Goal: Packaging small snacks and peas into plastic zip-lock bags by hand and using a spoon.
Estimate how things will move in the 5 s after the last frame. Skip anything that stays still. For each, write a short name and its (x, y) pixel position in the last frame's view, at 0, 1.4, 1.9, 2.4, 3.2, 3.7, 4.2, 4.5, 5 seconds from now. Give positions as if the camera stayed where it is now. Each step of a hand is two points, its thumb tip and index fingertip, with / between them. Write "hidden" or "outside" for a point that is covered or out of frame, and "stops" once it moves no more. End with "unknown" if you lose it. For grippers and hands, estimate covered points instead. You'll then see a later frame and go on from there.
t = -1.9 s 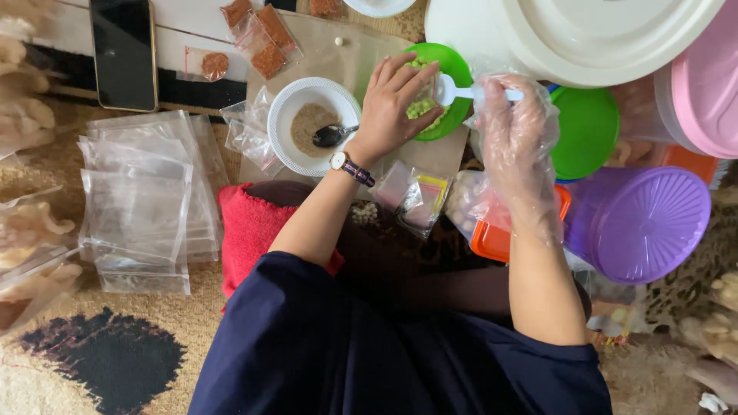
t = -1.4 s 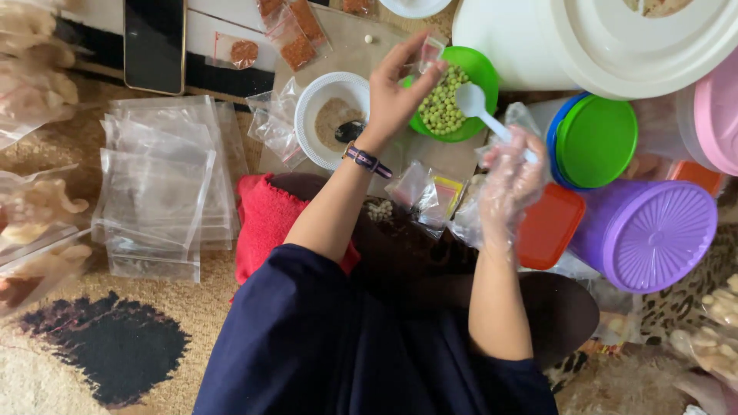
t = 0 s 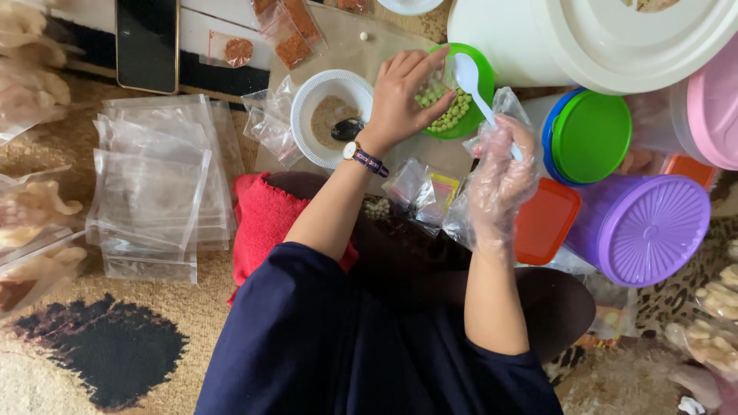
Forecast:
pale plastic spoon: (479, 98) (440, 107) stops
small zip bag of white balls: (431, 83) (423, 258) (417, 257) (415, 265) (415, 253) (418, 246) (402, 214) (400, 214) (386, 201)
left hand: (454, 91)/(447, 49) (421, 257)/(417, 229) (415, 249)/(412, 236) (417, 243)/(412, 234) (414, 240)/(414, 236) (416, 237)/(413, 232) (395, 207)/(397, 209) (400, 185)/(397, 187) (380, 169)/(380, 170)
right hand: (508, 135)/(502, 122) (431, 265)/(434, 258) (419, 267)/(425, 257) (426, 276)/(426, 273) (425, 252)/(423, 249) (422, 248)/(424, 246) (457, 224)/(443, 222) (453, 220)/(441, 217) (443, 234)/(438, 233)

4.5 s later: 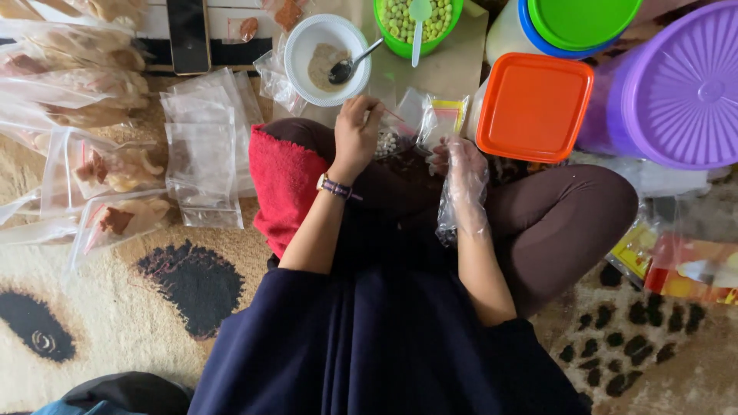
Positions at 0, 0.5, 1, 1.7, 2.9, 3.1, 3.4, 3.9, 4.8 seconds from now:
small zip bag of white balls: (389, 136) (390, 138) (393, 142) (394, 145) (360, 138) stops
left hand: (380, 105)/(378, 108) (376, 106)/(377, 107) (385, 117)/(378, 117) (386, 120)/(383, 115) (294, 151)/(276, 127) (287, 105)/(279, 87) (279, 93)/(288, 61) (291, 107)/(316, 92) (296, 94)/(310, 90)
right hand: (446, 136)/(439, 139) (431, 147)/(432, 151) (421, 161)/(424, 155) (419, 163)/(422, 156) (432, 150)/(436, 142) (426, 153)/(431, 143) (422, 157)/(423, 146) (417, 157)/(418, 151) (410, 159)/(411, 152)

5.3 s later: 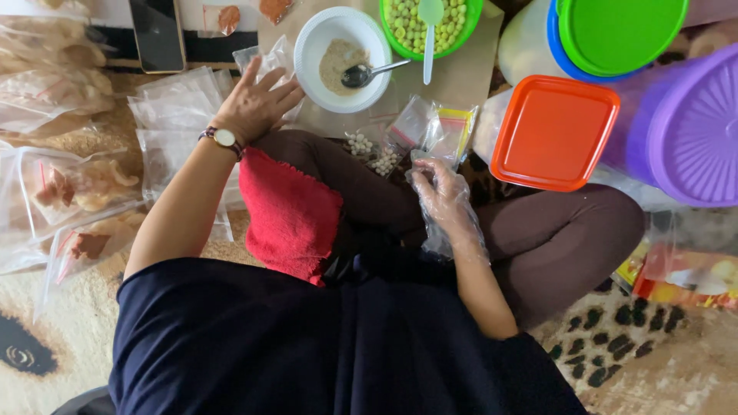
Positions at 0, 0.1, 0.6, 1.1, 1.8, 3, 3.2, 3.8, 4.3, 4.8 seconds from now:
small clear zip bag: hidden hidden hidden hidden hidden (468, 186) (466, 192) (449, 173) stops
pack of zip bags with yellow label: (450, 133) (450, 133) (450, 133) (450, 133) (449, 123) (453, 156) stops
small stack of red-striped zip bags: (411, 122) (411, 122) (411, 122) (411, 122) (410, 116) (388, 145) stops
left hand: (285, 102)/(302, 86) (278, 117)/(289, 86) (306, 210)/(273, 172) (380, 246)/(378, 213) (415, 142)/(418, 125) (427, 159)/(427, 141) (437, 186)/(443, 161) (421, 170)/(420, 123) (450, 194)/(436, 137) (448, 186)/(438, 138)
right hand: (416, 175)/(416, 164) (418, 174)/(419, 165) (414, 181)/(415, 176) (424, 180)/(444, 159) (443, 166)/(459, 150) (478, 207)/(482, 208) (480, 210)/(483, 210) (461, 195)/(463, 194) (461, 191)/(470, 189) (451, 188)/(460, 185)

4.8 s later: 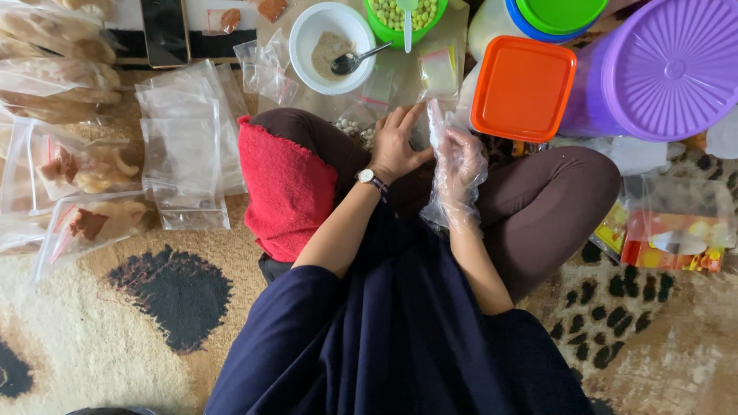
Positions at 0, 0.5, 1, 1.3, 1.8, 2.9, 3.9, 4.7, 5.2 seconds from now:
left hand: (436, 151)/(424, 103) (429, 137)/(428, 118) (429, 126)/(427, 125) (430, 125)/(429, 126) (430, 122)/(430, 128) (427, 122)/(428, 125) (427, 131)/(430, 128) (425, 133)/(425, 131) (420, 132)/(420, 129)
right hand: (439, 136)/(448, 132) (440, 133)/(447, 138) (428, 137)/(436, 135) (428, 135)/(436, 133) (430, 135)/(437, 133) (424, 138)/(431, 136) (417, 143)/(424, 140) (419, 147)/(424, 144) (412, 148)/(419, 143)

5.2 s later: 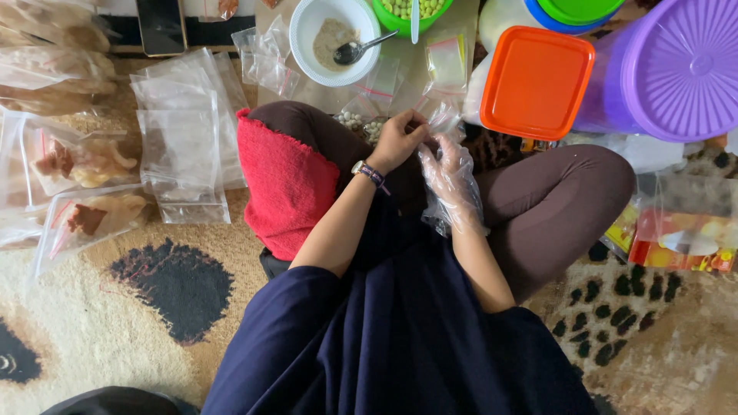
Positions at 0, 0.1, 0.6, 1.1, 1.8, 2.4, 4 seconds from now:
small clear zip bag: (442, 118) (441, 119) (440, 115) (439, 111) (430, 123) (450, 154) (446, 102)
left hand: (427, 127)/(426, 124) (427, 127)/(427, 124) (428, 127)/(427, 124) (421, 117)/(421, 115) (419, 131)/(420, 116) (457, 187)/(465, 125) (464, 111)/(451, 87)
right hand: (418, 146)/(426, 141) (418, 145)/(425, 139) (419, 148)/(427, 140) (430, 132)/(435, 126) (444, 131)/(449, 120) (457, 138)/(458, 130) outside

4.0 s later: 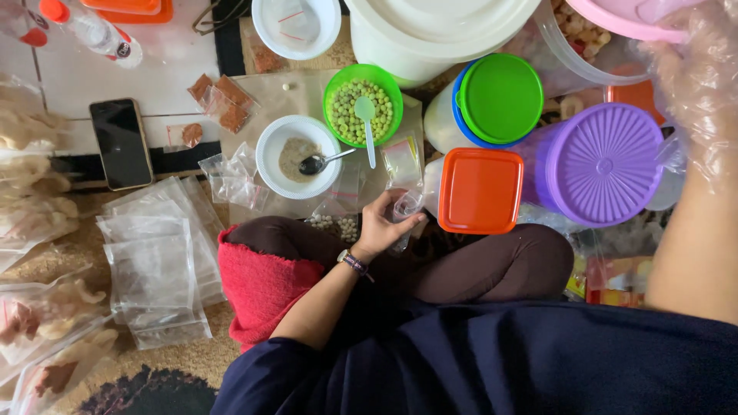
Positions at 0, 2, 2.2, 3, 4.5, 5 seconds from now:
small clear zip bag: (405, 209) (401, 190) (402, 192) (405, 195) (387, 263) (386, 256)
large round pink lid: (634, 16) (504, 6) (504, 6) (504, 6) hidden hidden
left hand: (422, 216)/(407, 195) (421, 200)/(402, 177) (422, 203)/(401, 179) (422, 210)/(401, 182) (409, 280)/(380, 244) (407, 268)/(379, 238)

